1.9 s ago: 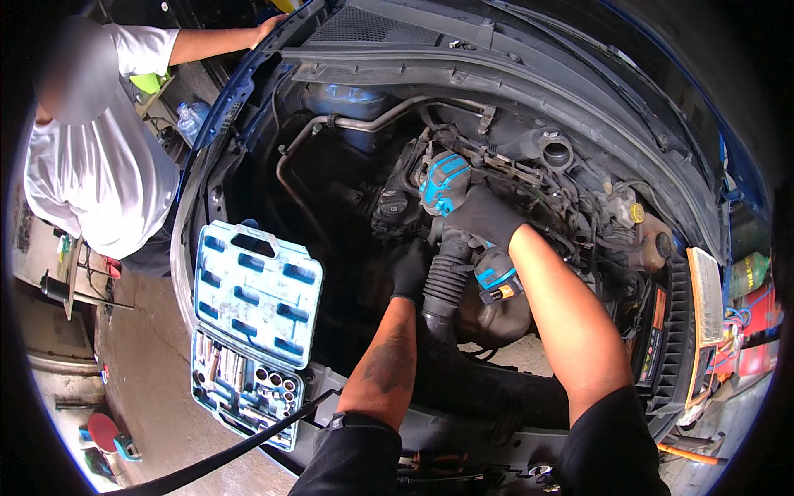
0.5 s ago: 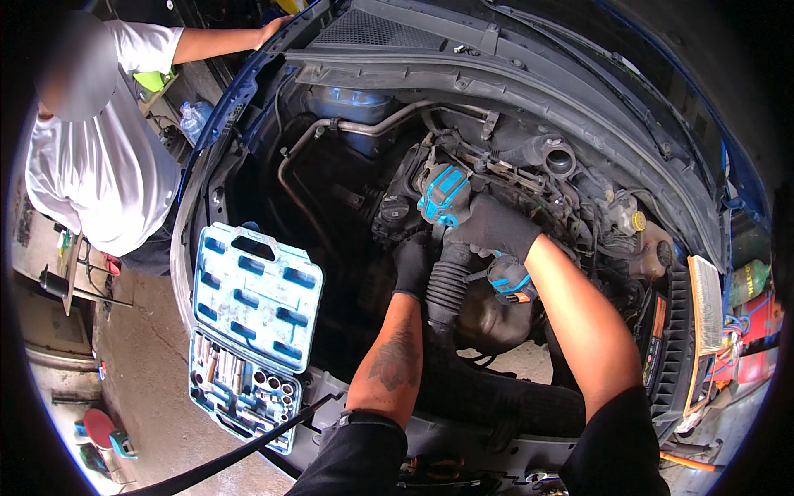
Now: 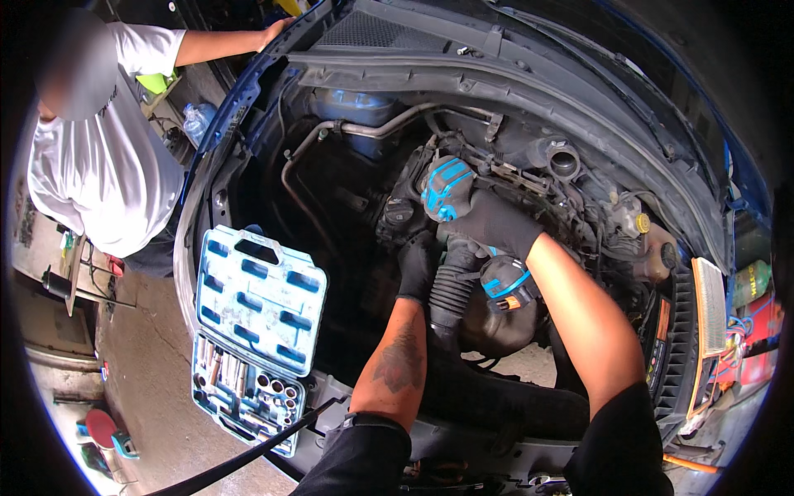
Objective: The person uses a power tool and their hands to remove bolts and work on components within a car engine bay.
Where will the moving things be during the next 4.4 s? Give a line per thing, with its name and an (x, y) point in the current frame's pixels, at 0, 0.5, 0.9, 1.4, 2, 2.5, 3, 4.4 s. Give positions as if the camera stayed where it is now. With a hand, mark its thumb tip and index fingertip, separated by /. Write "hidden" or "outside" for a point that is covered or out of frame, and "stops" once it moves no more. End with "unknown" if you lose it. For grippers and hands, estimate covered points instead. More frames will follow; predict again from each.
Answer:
blue and black cordless impact driver: (469, 223) (481, 234) (463, 254) (468, 266) (456, 242) (447, 244) (438, 241) (446, 237)
left hand: (439, 238)/(440, 231) (443, 235)/(445, 220) (434, 229)/(435, 219) (428, 266)/(422, 251) (382, 237)/(390, 244) (370, 241)/(378, 234) (374, 242)/(383, 242) (424, 366)/(413, 352)
right hand: (452, 226)/(460, 218) (462, 252)/(459, 232) (455, 270)/(450, 248) (450, 282)/(450, 265) (427, 236)/(440, 238) (421, 218)/(424, 227) (415, 218)/(420, 226) (415, 222)/(420, 218)

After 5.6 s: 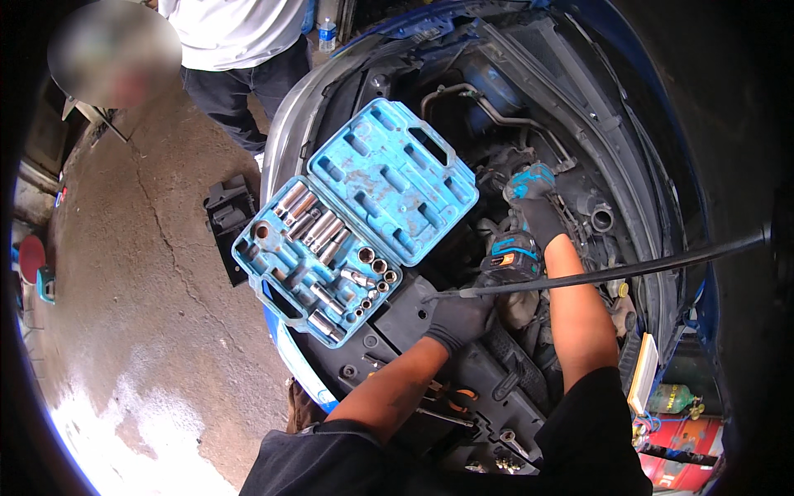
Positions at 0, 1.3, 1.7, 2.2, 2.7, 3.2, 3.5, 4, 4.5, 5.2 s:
blue and black cordless impact driver: (521, 223) (532, 223) (537, 226) (550, 227) (533, 226) (543, 248) (574, 280) (562, 480) (496, 471) (495, 440)
left hand: (491, 311)/(490, 290) (491, 309)/(492, 287) (490, 307)/(491, 281) (497, 262)/(498, 249) (502, 199)/(512, 197) (510, 217)/(516, 206) (518, 219)/(522, 216) (454, 394)/(463, 405) (393, 423)/(409, 437) (423, 430)/(429, 428)
right hand: (513, 197)/(514, 198) (525, 196)/(522, 197) (533, 198)/(531, 199) (540, 205)/(541, 206) (530, 199)/(527, 203) (534, 228)/(536, 219) (571, 268)/(569, 262) (564, 476)/(578, 450) (490, 472)/(508, 456) (485, 443)/(505, 425)

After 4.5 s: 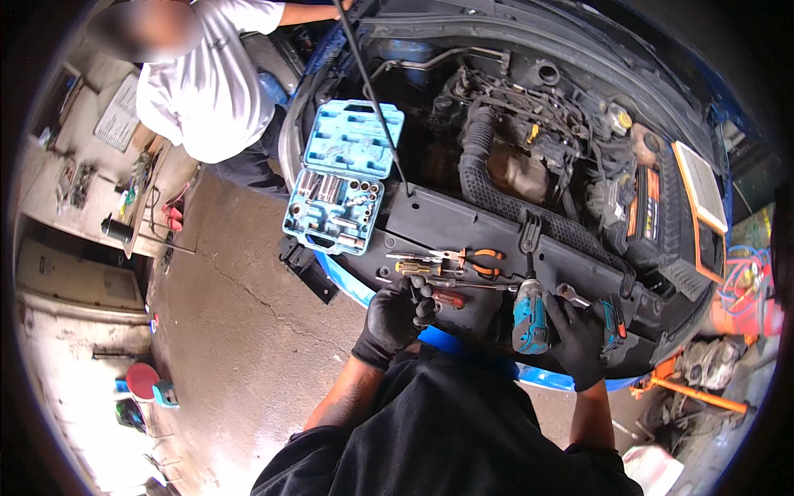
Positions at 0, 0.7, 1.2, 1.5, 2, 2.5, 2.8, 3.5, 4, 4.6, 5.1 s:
blue and black cordless impact driver: (552, 321) (552, 299) (556, 311) (582, 301) (590, 307) (556, 308) (548, 297) (558, 302) (513, 331) (481, 334) (457, 344)
light blue socket set case: (342, 177) (342, 177) (342, 177) (342, 177) (342, 177) (342, 177) (342, 177) (342, 177) (358, 187) (337, 217) (338, 224)
left hand: (402, 278)/(415, 283) (443, 287)/(447, 284) (496, 99)/(495, 95) (509, 9)/(498, 2) (501, 1)/outside (547, 109)/(550, 106) (391, 266)/(419, 260) (299, 169)/(319, 168) (319, 109)/(325, 110) (280, 201)/(289, 197) (282, 223)/(303, 217)
right hand: (552, 329)/(549, 295) (545, 307)/(549, 276) (545, 296)/(545, 285) (544, 278)/(551, 267) (544, 279)/(552, 268) (541, 299)/(547, 280) (542, 315)/(552, 269) (559, 307)/(560, 268) (524, 335)/(539, 313) (458, 342)/(506, 318) (435, 352)/(484, 329)

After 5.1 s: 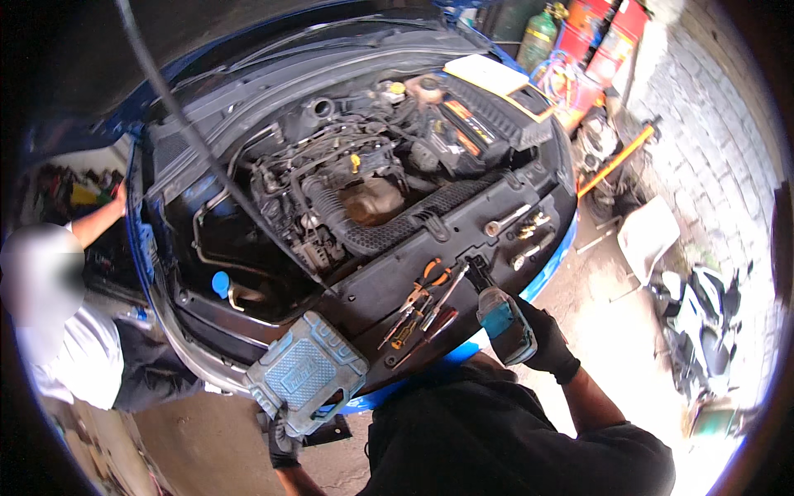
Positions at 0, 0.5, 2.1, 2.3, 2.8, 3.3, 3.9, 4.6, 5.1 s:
blue and black cordless impact driver: (506, 326) (544, 320) (618, 294) (611, 293) (578, 311) (522, 333) (385, 186) (305, 211) (292, 208)
light blue socket set case: (308, 374) (332, 403) (552, 201) (561, 202) (555, 206) (555, 206) hidden hidden hidden
left hand: (275, 421)/(280, 400) (331, 458)/(311, 442) (551, 215)/(540, 218) (552, 224)/(540, 226) (446, 357)/(434, 355) (331, 436)/(329, 430) (268, 411)/(264, 405) (214, 332)/(195, 340) (212, 335)/(195, 341)
right hand: (502, 347)/(506, 300) (538, 342)/(547, 296) (612, 307)/(615, 300) (610, 301)/(614, 287) (581, 331)/(575, 315) (518, 339)/(509, 334) (385, 180)/(371, 170) (291, 206)/(286, 202) (275, 207)/(276, 207)

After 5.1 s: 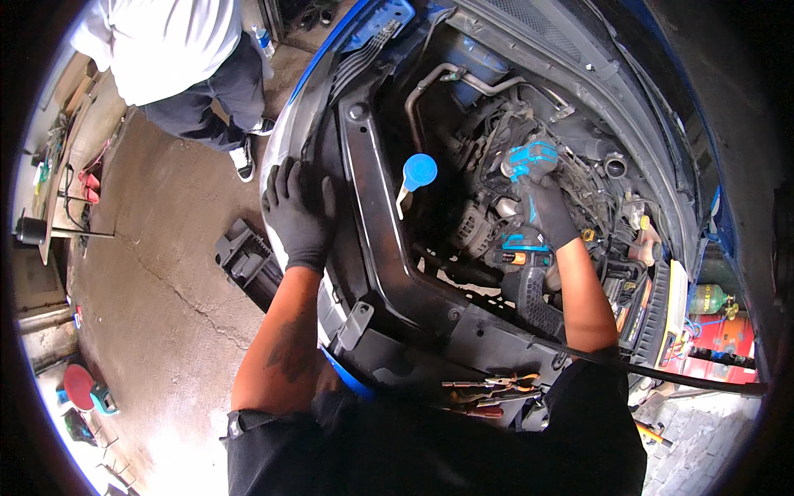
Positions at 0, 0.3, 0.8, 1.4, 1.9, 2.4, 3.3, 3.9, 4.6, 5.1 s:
blue and black cordless impact driver: (530, 198) (533, 194) (518, 196) (520, 194) (528, 196) (529, 196) (537, 154) (536, 151) (541, 150) (553, 147)
left hand: (327, 181)/(301, 162) (326, 181)/(299, 163) (325, 182)/(302, 163) (327, 181)/(303, 161) (489, 212)/(477, 204) (488, 179)/(486, 181) (498, 172)/(485, 173) (494, 173)/(483, 177) (498, 140)/(493, 138) (505, 139)/(495, 142)
right hand: (523, 176)/(519, 174) (520, 176)/(518, 174) (510, 168)/(508, 165) (510, 165)/(509, 162) (516, 170)/(515, 170) (520, 177)/(522, 171) (535, 132)/(531, 130) (526, 131)/(524, 123) (532, 131)/(530, 131) (553, 126)/(549, 131)

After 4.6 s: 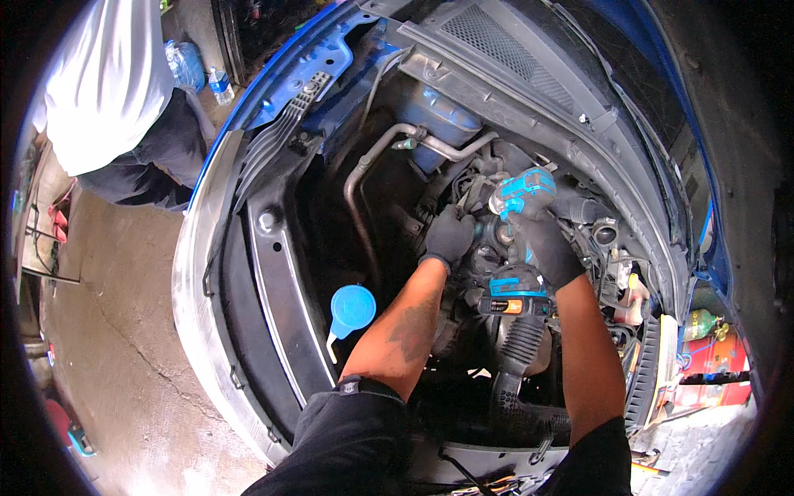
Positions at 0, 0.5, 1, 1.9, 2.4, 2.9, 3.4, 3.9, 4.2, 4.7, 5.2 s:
blue and black cordless impact driver: (521, 236) (537, 233) (528, 228) outside outside outside outside outside outside outside outside
left hand: (466, 217)/(460, 211) (475, 213)/(463, 216) (477, 211)/(463, 215) (584, 111)/(574, 105) (578, 97)/(577, 85) (336, 240)/(348, 199) (294, 305)/(295, 270) (383, 482)/(390, 474) outside (503, 430)/(498, 421) (502, 412)/(489, 409)
right hand: (510, 211)/(508, 209) (538, 206)/(532, 209) (542, 197)/(528, 200) outside outside outside outside outside outside outside outside

